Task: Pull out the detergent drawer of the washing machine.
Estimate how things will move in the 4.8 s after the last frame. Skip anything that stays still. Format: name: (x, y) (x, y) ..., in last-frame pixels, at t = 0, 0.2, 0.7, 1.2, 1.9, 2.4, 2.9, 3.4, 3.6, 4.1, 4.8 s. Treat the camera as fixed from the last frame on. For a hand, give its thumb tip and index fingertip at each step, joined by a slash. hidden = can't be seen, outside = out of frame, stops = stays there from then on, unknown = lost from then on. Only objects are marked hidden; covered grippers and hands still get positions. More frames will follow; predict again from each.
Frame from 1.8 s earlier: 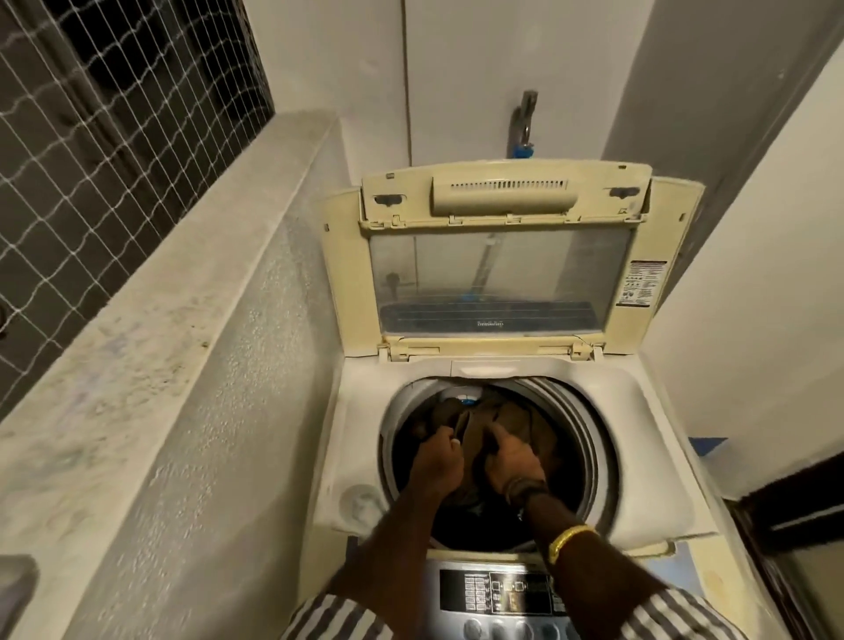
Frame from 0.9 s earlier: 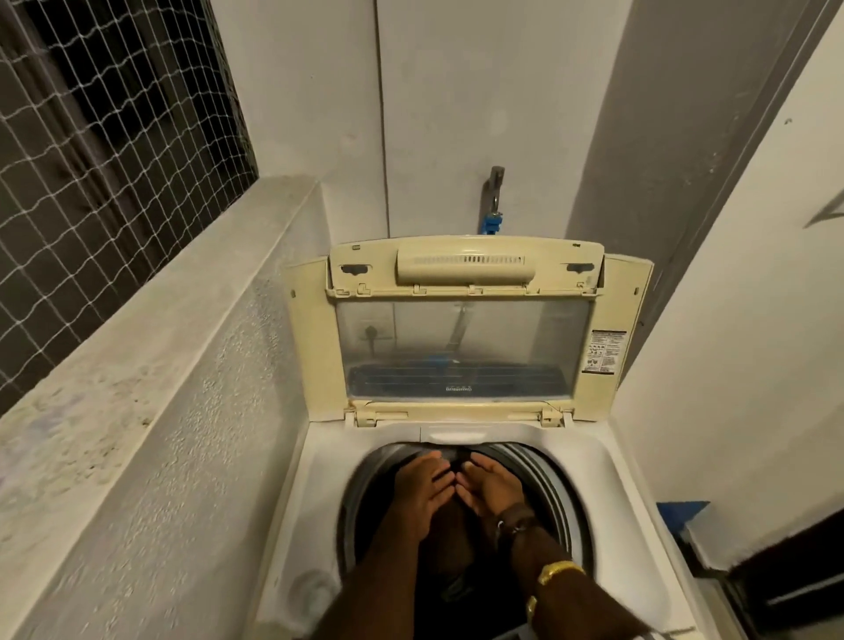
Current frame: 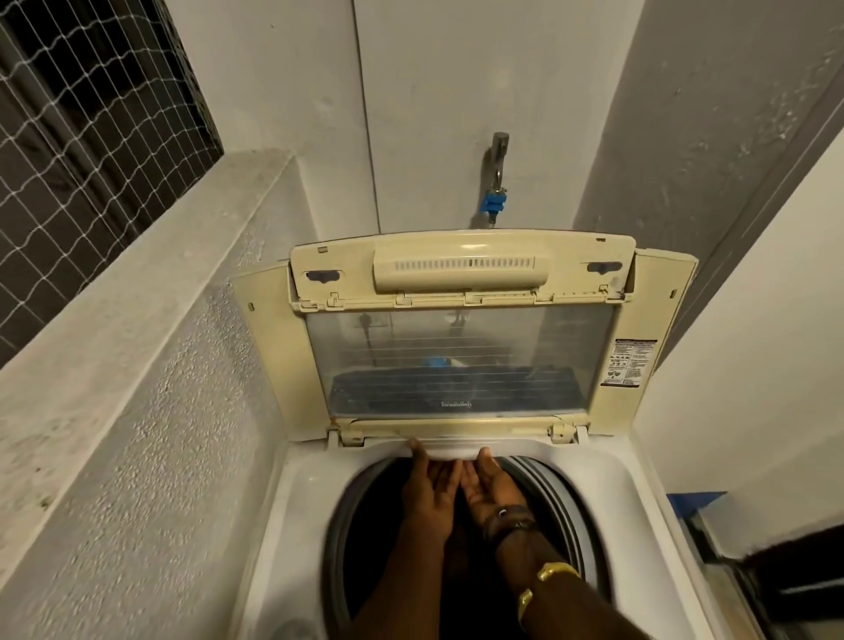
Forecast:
white detergent drawer: (452, 450) (453, 449) (452, 447) (452, 449) (452, 449) (457, 452) (457, 454) (456, 461) stops
left hand: (424, 441)/(440, 445) (425, 437)/(439, 444) (426, 435)/(438, 449) (421, 454)/(436, 454) (426, 444)/(435, 452) (423, 443)/(430, 449) (426, 448)/(428, 456) (427, 463)/(432, 473) (427, 468)/(433, 477) (427, 475)/(430, 481) (426, 482)/(426, 490)
right hand: (478, 451)/(471, 448) (479, 449)/(471, 448) (476, 448)/(469, 449) (474, 452)/(473, 452) (474, 456)/(471, 452) (487, 446)/(479, 447) (487, 447)/(483, 451) (489, 462)/(486, 467) (490, 465)/(485, 471) (492, 472)/(488, 478) (493, 477)/(493, 485)

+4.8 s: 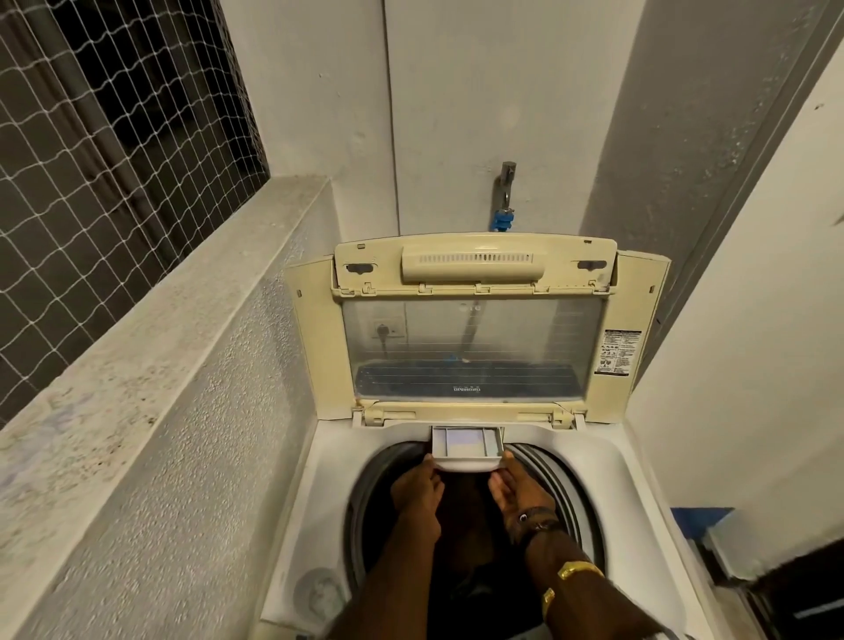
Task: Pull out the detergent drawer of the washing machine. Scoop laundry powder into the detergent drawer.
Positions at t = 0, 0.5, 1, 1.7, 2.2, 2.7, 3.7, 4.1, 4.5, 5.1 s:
clear plastic tub of laundry powder: hidden hidden outside outside outside outside outside outside outside (106, 568)
mint green scoop: hidden hidden outside outside outside outside outside outside outside (127, 559)
left hand: (438, 461)/(438, 468) (432, 488)/(437, 501) (431, 551)/(414, 508) (401, 622)/(358, 536) outside outside outside outside outside outside
right hand: (499, 456)/(498, 464) (482, 491)/(484, 501) (435, 553)/(446, 511) (411, 607)/(433, 521) outside/(406, 604) outside outside outside outside outside/(172, 581)

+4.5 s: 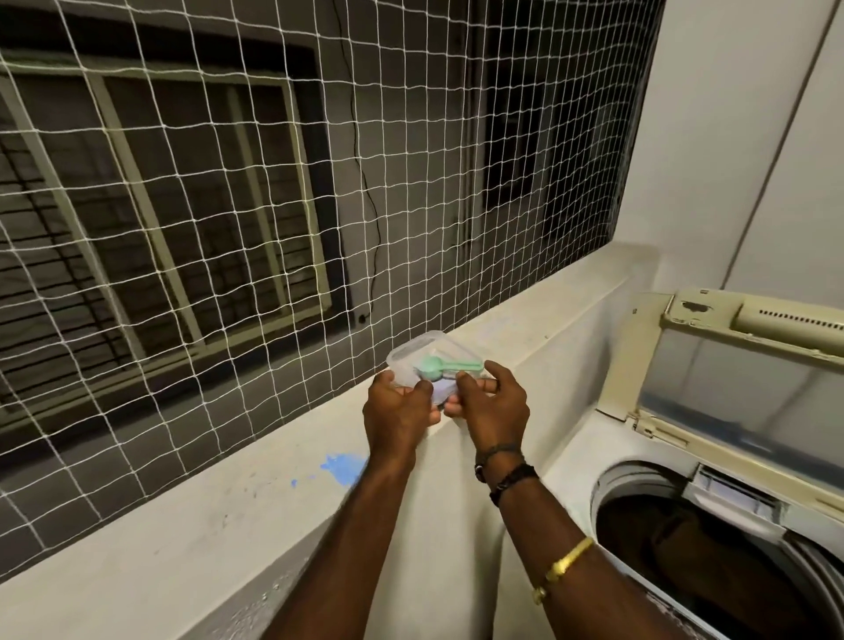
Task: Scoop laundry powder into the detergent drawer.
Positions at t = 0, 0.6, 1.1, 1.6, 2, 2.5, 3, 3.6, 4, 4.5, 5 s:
clear plastic tub of laundry powder: (435, 366) (534, 376) (606, 431) (649, 470) (672, 479) (687, 488) (696, 475) (696, 467) (688, 465) (676, 458) (685, 454)
mint green scoop: (443, 367) (541, 379) (612, 436) (657, 481) (675, 490) (696, 490) (712, 472) (733, 477) (713, 487) (688, 479) (696, 479)
left hand: (428, 375)/(406, 367) (525, 393)/(498, 377) (591, 462)/(567, 437) (635, 496)/(613, 471) (657, 501)/(636, 477) (681, 505)/(657, 473) (678, 482)/(666, 457) (672, 470)/(667, 454) (673, 473)/(670, 456) (678, 469)/(664, 455) (680, 462)/(677, 451)
right hand: (458, 370)/(480, 360) (566, 391)/(590, 378) (642, 450)/(656, 435) (687, 502)/(704, 490) (709, 509)/(714, 498) (738, 507)/(741, 496) (745, 488)/(745, 474) (775, 488)/(767, 473) (749, 496)/(739, 484) (722, 486)/(709, 472) (728, 487)/(724, 482)

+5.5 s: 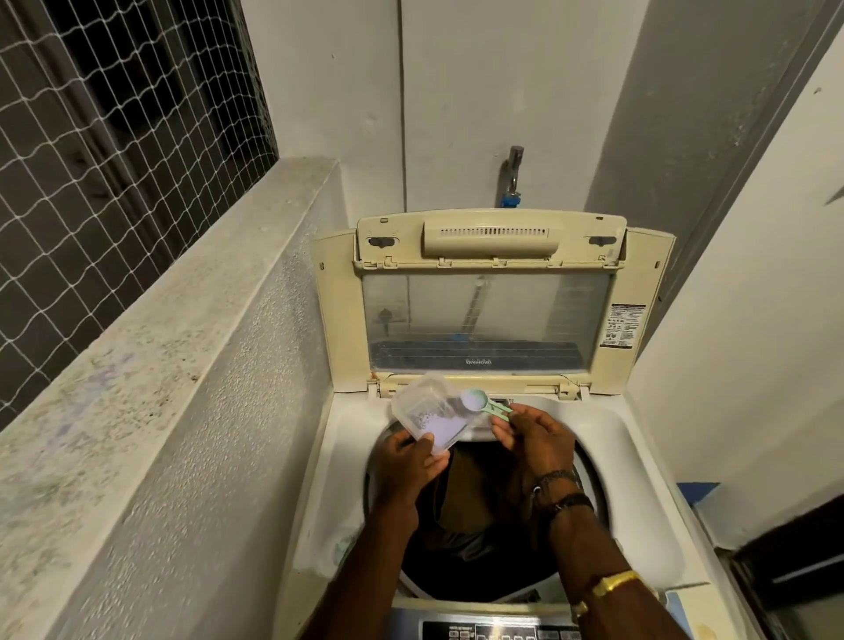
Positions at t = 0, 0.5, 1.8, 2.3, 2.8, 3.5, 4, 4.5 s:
clear plastic tub of laundry powder: (434, 413) (424, 419) (425, 423) (440, 419) (431, 409) (435, 405) (419, 417) (417, 419)
mint green scoop: (484, 402) (495, 406) (493, 397) (468, 407) (454, 422) (452, 421) (484, 400) (486, 400)
left hand: (431, 436)/(429, 429) (423, 441)/(417, 431) (422, 444)/(416, 428) (430, 448)/(424, 426) (426, 439)/(417, 425) (434, 433)/(428, 420) (419, 445)/(409, 426) (417, 447)/(409, 428)
right hand: (510, 417)/(508, 410) (518, 417)/(517, 409) (518, 411)/(517, 403) (498, 415)/(488, 408) (490, 423)/(475, 421) (483, 424)/(477, 422) (511, 411)/(508, 402) (507, 417)/(501, 406)

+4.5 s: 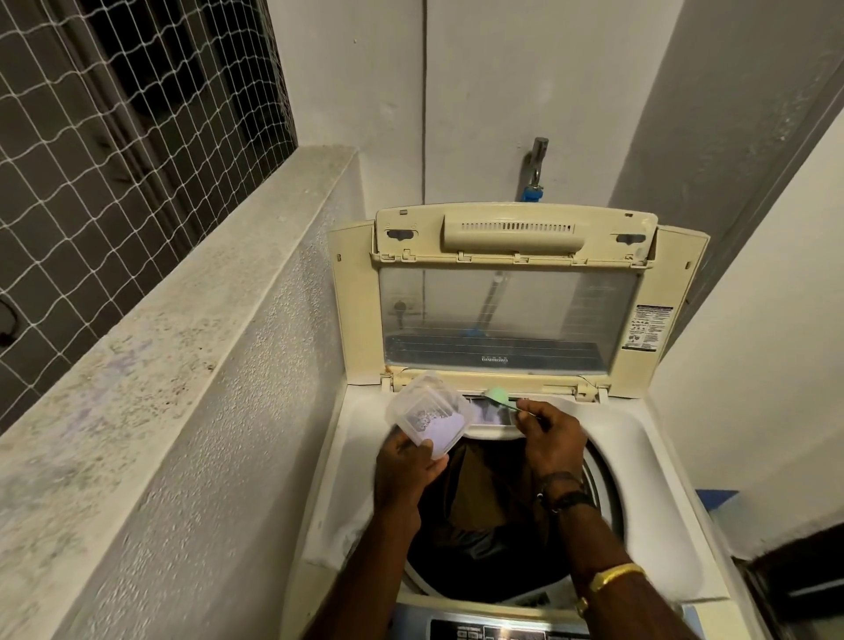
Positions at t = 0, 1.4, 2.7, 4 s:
clear plastic tub of laundry powder: (431, 414) (463, 412) (450, 410) (440, 417)
mint green scoop: (502, 399) (486, 418) (478, 420) (509, 395)
left hand: (431, 444)/(423, 424) (450, 432)/(431, 414) (448, 437)/(440, 426) (438, 437)/(436, 427)
right hand: (523, 417)/(518, 405) (504, 402)/(498, 391) (509, 419)/(506, 414) (525, 416)/(525, 403)

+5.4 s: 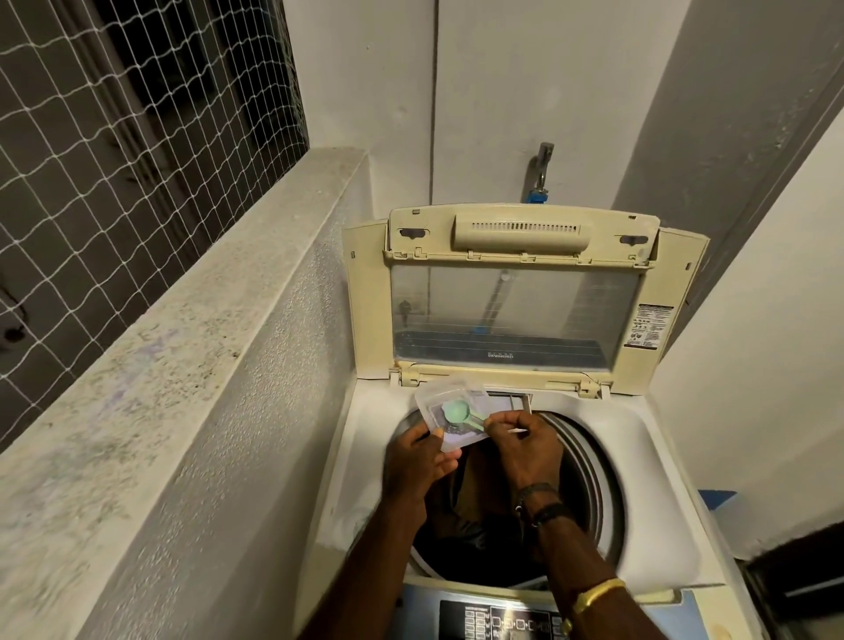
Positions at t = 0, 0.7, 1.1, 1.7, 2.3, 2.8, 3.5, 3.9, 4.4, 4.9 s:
clear plastic tub of laundry powder: (454, 412) (430, 413) (427, 411) (383, 417) (235, 481) outside outside outside outside outside
mint green scoop: (464, 416) (446, 414) (443, 414) (405, 416) (261, 477) (21, 624) outside outside outside outside
left hand: (438, 425)/(437, 420) (406, 429)/(400, 422) (395, 433)/(387, 428) (338, 446)/(327, 439) (175, 521)/(157, 511) outside outside outside outside (46, 536)/(62, 524)
right hand: (490, 421)/(491, 421) (473, 415)/(475, 406) (469, 406)/(469, 399) (429, 383)/(428, 377) (310, 402)/(309, 392) (158, 468)/(147, 458) (41, 524)/(24, 523) (37, 528)/(21, 529) (67, 513)/(66, 502) (166, 448)/(158, 438)

